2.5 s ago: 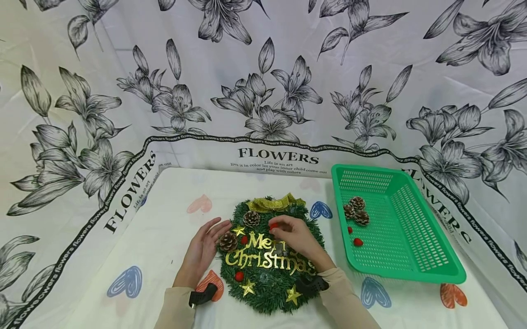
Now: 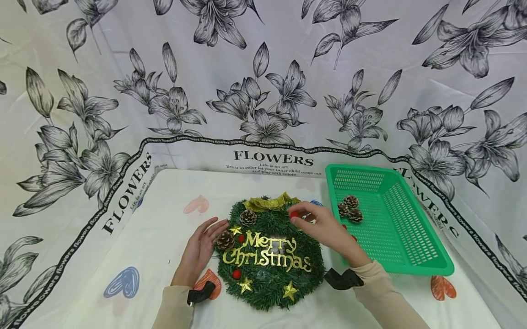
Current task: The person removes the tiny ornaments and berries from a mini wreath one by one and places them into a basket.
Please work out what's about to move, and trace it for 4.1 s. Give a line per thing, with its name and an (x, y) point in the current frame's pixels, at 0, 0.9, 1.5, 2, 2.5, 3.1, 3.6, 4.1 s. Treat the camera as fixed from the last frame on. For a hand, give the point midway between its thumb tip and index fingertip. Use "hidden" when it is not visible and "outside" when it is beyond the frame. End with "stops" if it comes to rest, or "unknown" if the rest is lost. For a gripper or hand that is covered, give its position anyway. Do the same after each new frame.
small red berry: (294, 214) (319, 204) (331, 202) (339, 202) (348, 199) (351, 202) (353, 204) (355, 206)
right hand: (284, 218) (309, 207) (321, 204) (329, 204) (339, 202) (345, 203) (346, 206) (347, 207)

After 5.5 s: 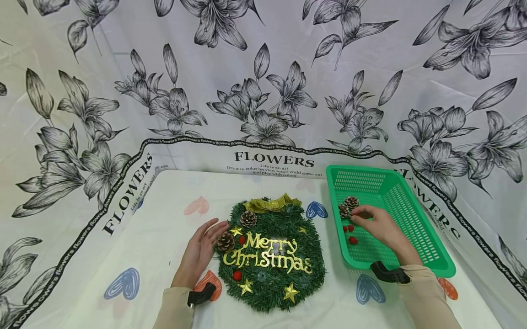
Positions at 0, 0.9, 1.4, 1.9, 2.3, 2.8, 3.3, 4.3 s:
right hand: (346, 217) (343, 210) (335, 207) (327, 206) (320, 208) (309, 213) (298, 216) (279, 219)

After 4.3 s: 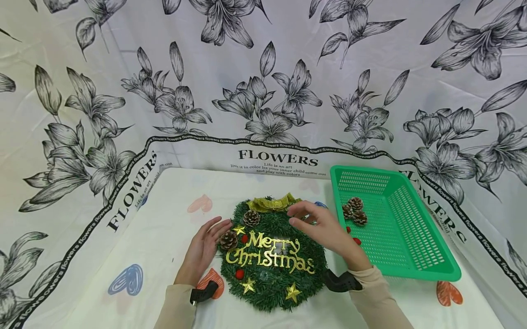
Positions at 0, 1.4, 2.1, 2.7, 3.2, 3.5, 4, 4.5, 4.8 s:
right hand: (283, 218) (250, 231) (240, 240) (234, 256) (230, 263) (230, 265) (229, 271) (229, 277) (229, 279)

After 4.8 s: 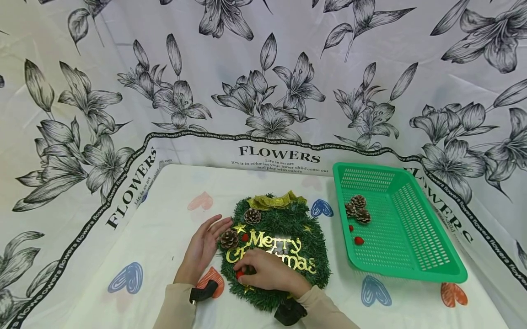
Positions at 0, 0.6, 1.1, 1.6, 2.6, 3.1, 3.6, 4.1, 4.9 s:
red ball ornament: (240, 273) (240, 277) (240, 278) (241, 273) (247, 263) (253, 254) (263, 242) (274, 235) (295, 221)
right hand: (229, 279) (230, 284) (230, 286) (229, 279) (236, 268) (243, 258) (253, 247) (264, 238) (286, 225)

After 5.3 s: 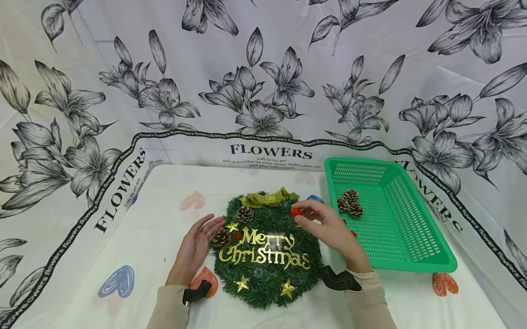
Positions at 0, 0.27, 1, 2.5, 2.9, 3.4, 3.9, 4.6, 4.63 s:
red ball ornament: (296, 212) (299, 210) (315, 206) (350, 194) (355, 195) (357, 199) (359, 204) (356, 211) (356, 211)
right hand: (289, 215) (293, 213) (309, 208) (342, 195) (348, 195) (351, 199) (352, 203) (349, 211) (349, 212)

